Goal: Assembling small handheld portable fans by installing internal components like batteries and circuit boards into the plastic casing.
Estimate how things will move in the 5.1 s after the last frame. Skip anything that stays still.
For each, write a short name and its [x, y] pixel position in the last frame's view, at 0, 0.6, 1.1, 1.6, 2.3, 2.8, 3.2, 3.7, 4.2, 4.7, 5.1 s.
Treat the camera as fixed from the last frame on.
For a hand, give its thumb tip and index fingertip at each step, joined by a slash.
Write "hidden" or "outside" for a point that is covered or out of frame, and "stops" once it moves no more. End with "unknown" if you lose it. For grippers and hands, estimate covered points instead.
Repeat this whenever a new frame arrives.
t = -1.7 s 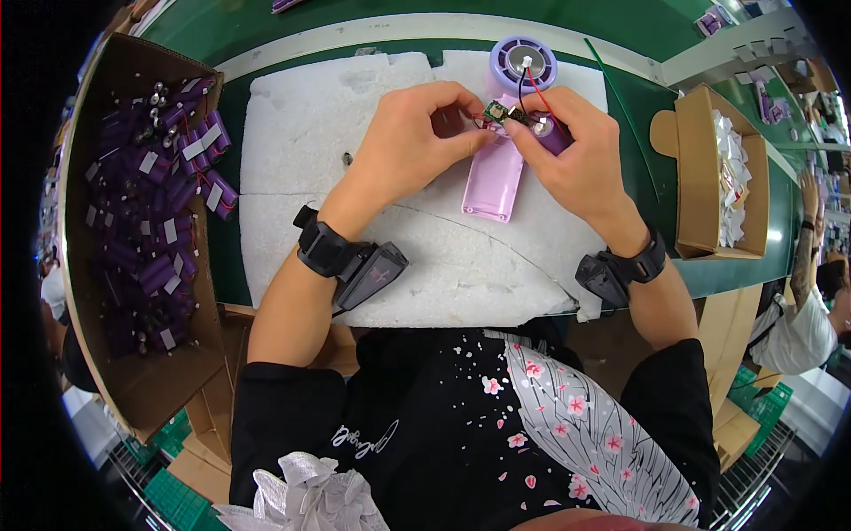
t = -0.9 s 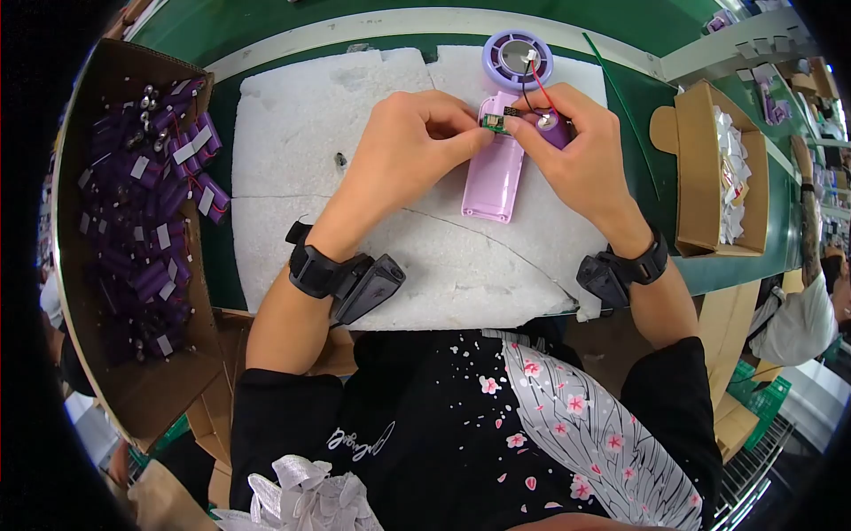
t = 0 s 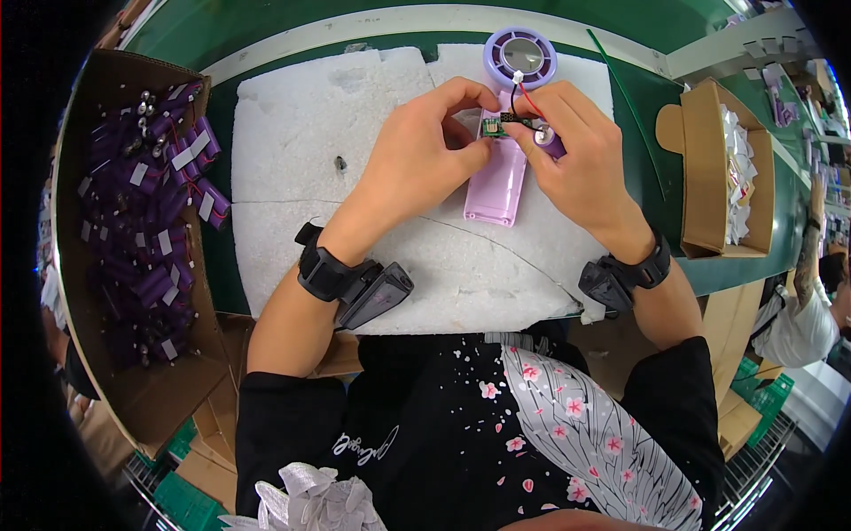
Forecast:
lilac handheld fan casing: [504, 130] [506, 130] [506, 130] [509, 130] [513, 133] [509, 132] [492, 110] [493, 110] [503, 116] stops
purple battery pack with wires: [551, 142] [554, 140] [555, 143] [558, 143] [562, 143] [561, 128] [567, 146] [568, 143] [569, 141] [549, 151] [546, 158]
small green circuit board: [497, 127] [499, 126] [498, 127] [502, 126] [504, 131] [505, 136] [499, 113] [490, 111] [510, 119] [499, 118] [500, 118]
left hand: [481, 148]/[486, 111] [486, 143]/[489, 109] [487, 143]/[491, 108] [488, 143]/[494, 109] [500, 140]/[509, 112] [494, 135]/[515, 121] [475, 122]/[500, 98] [490, 125]/[501, 100] [493, 125]/[510, 105] [484, 136]/[507, 100] [483, 134]/[509, 99]
right hand: [514, 127]/[523, 107] [514, 124]/[525, 107] [515, 130]/[524, 112] [517, 130]/[527, 111] [520, 133]/[529, 115] [520, 135]/[537, 127] [531, 99]/[531, 127] [518, 120]/[520, 118] [530, 127]/[534, 119] [516, 142]/[521, 135] [514, 147]/[519, 141]

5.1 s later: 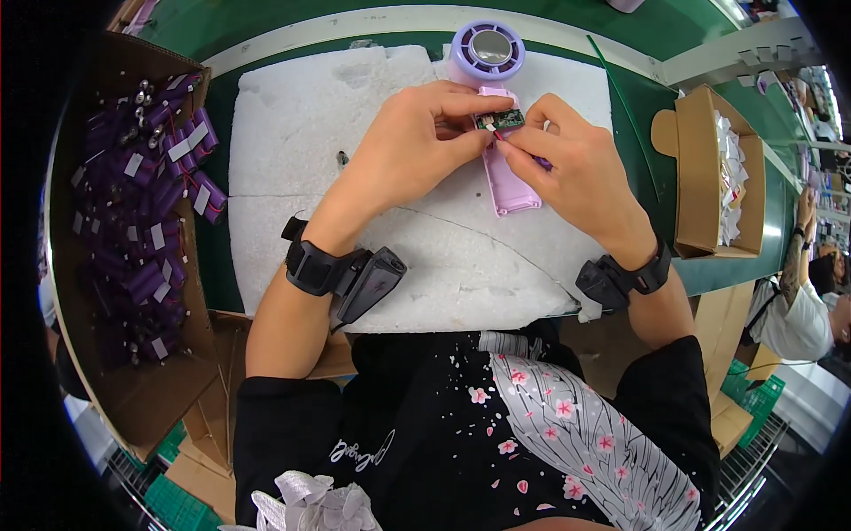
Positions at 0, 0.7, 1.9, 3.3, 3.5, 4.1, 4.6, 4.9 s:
lilac handheld fan casing: [499, 115] [501, 113] [510, 126] [481, 101] stops
purple battery pack with wires: [543, 161] [545, 157] [560, 149] [549, 162] [554, 161] [559, 130] [508, 171] [496, 161]
small green circuit board: [499, 121] [501, 119] [511, 134] [480, 103] [479, 105] [486, 103] [500, 110] [488, 106]
left hand: [481, 135]/[508, 102] [485, 135]/[508, 98] [493, 150]/[515, 120] [466, 121]/[488, 90] [469, 119]/[487, 84] [480, 116]/[492, 85] [476, 116]/[492, 89] [464, 113]/[485, 90]
right hand: [511, 150]/[516, 143] [509, 148]/[510, 138] [523, 136]/[523, 104] [555, 184]/[503, 104] [577, 222]/[501, 103] [580, 182]/[524, 94] [523, 210]/[504, 129] [500, 202]/[491, 133]

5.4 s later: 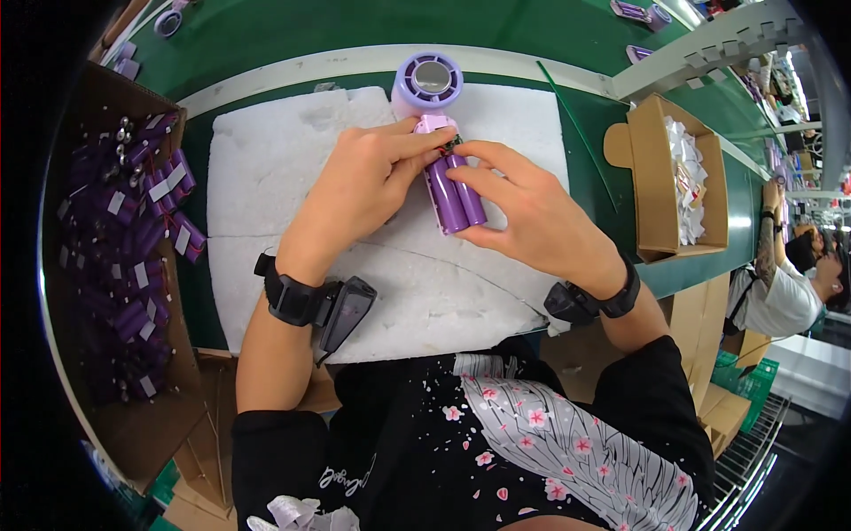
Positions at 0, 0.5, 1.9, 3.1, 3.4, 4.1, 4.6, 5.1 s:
lilac handheld fan casing: [440, 141] [440, 142] [452, 93] outside stops
purple battery pack with wires: [455, 192] [452, 191] [462, 139] outside stops
lilac handheld fan casing: hidden hidden hidden outside outside outside [438, 152] [467, 158]
purple battery pack with wires: hidden hidden hidden [487, 145] [477, 151] [497, 124] [481, 138] [512, 182]
small green circuit board: hidden hidden hidden hidden hidden [247, 4] [407, 158] [426, 172]
left hand: [426, 152]/[448, 127] [442, 164]/[450, 126] [405, 123]/[390, 71] [378, 37]/[382, 5] [231, 7]/[201, 11] outside [439, 120]/[411, 78] [433, 194]/[431, 168]
right hand: [465, 230]/[456, 176] [463, 231]/[466, 178] [478, 156]/[470, 102] [451, 153]/[461, 132] [446, 158]/[452, 137] [455, 124]/[461, 115] [449, 152]/[472, 136] [473, 173]/[494, 161]

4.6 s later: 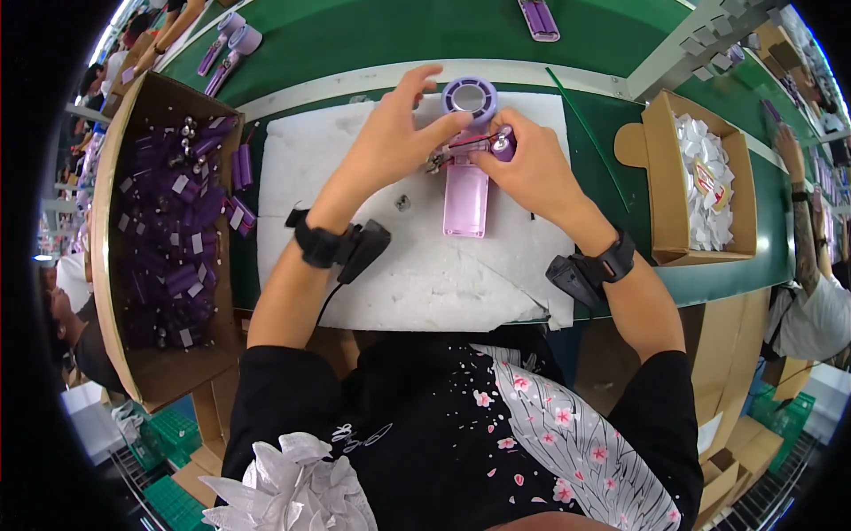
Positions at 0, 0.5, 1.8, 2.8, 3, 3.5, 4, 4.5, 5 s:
lilac handheld fan casing: [467, 157] [486, 161] [491, 162] [481, 166] stops
purple battery pack with wires: [503, 143] [523, 182] [535, 165] [527, 175] [525, 181] [525, 175] [518, 171] [522, 167] [519, 163]
small green circuit board: [436, 161] [451, 173] [462, 165] [450, 160] [451, 158] [456, 149] [475, 154] [488, 156] [483, 154]
left hand: [462, 126]/[442, 91] [456, 192]/[455, 170] [459, 186]/[471, 167] [456, 181]/[469, 154] [455, 179]/[467, 146] [455, 177]/[455, 142] [455, 175]/[477, 138] [460, 170]/[473, 148] [462, 175]/[472, 146]
right hand: [474, 156]/[496, 142] [489, 174]/[506, 162] [496, 168]/[498, 143] [487, 177]/[485, 165] [487, 180]/[486, 169] [486, 175]/[492, 171] [487, 169]/[490, 142] stops

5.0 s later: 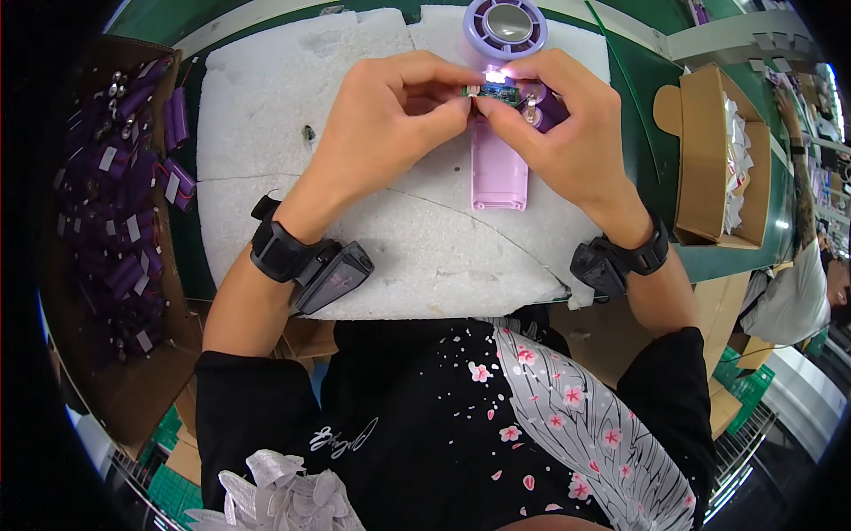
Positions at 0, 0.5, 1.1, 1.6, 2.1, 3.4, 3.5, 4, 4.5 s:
lilac handheld fan casing: [500, 106] [494, 106] [499, 106] [498, 108] [500, 107] [503, 105] [504, 106] [483, 103] [458, 76]
purple battery pack with wires: [541, 108] [560, 109] [555, 118] [553, 120] hidden [557, 114] [561, 107] [555, 133] [518, 99]
small green circuit board: [493, 90] [501, 93] [502, 103] [501, 106] [503, 106] [515, 98] [512, 101] [483, 102] [457, 81]
left hand: [464, 115]/[477, 78] [471, 125]/[489, 77] [472, 127]/[498, 82] [471, 129]/[497, 84] [475, 128]/[499, 86] [482, 109]/[499, 80] [483, 108]/[504, 83] [464, 110]/[497, 87] [440, 100]/[467, 67]
right hand: [492, 105]/[508, 73] [513, 96]/[530, 71] [514, 105]/[527, 85] [514, 110]/[524, 88] unknown

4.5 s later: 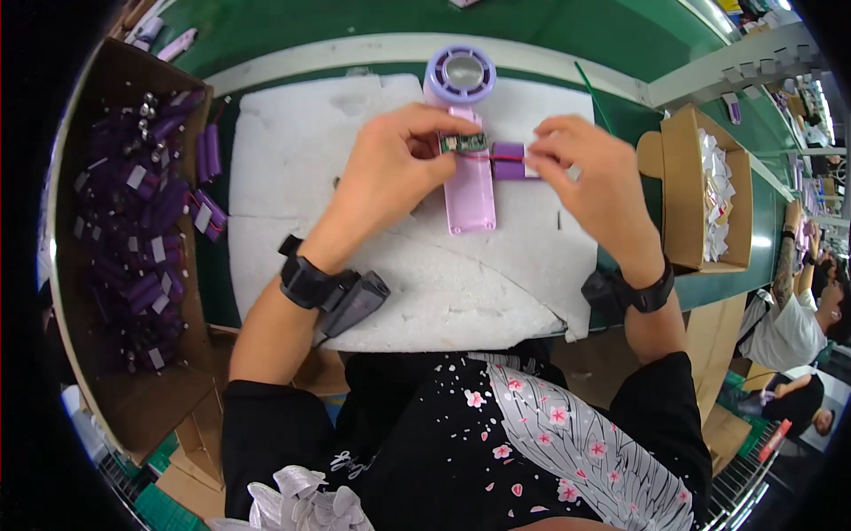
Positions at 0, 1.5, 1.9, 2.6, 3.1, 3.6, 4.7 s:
lilac handheld fan casing: [464, 139] [445, 133] [458, 129] [463, 137] [484, 141] [489, 141] [481, 144]
purple battery pack with wires: [516, 161] [520, 157] [520, 157] [522, 200] [533, 206] [497, 201] [484, 194]
small green circuit board: [463, 143] [442, 135] [454, 129] [461, 140] [498, 146] [497, 146] [481, 149]
left hand: [448, 161]/[472, 130] [427, 150]/[447, 123] [435, 146]/[455, 118] [452, 154]/[467, 123] [476, 156]/[498, 129] [480, 153]/[506, 128] [470, 189]/[490, 136]
right hand: [539, 162]/[540, 146] [576, 142]/[580, 133] [655, 144]/[664, 129] [542, 228]/[489, 147] [550, 261]/[515, 166] [510, 238]/[500, 168] [489, 233]/[497, 180]

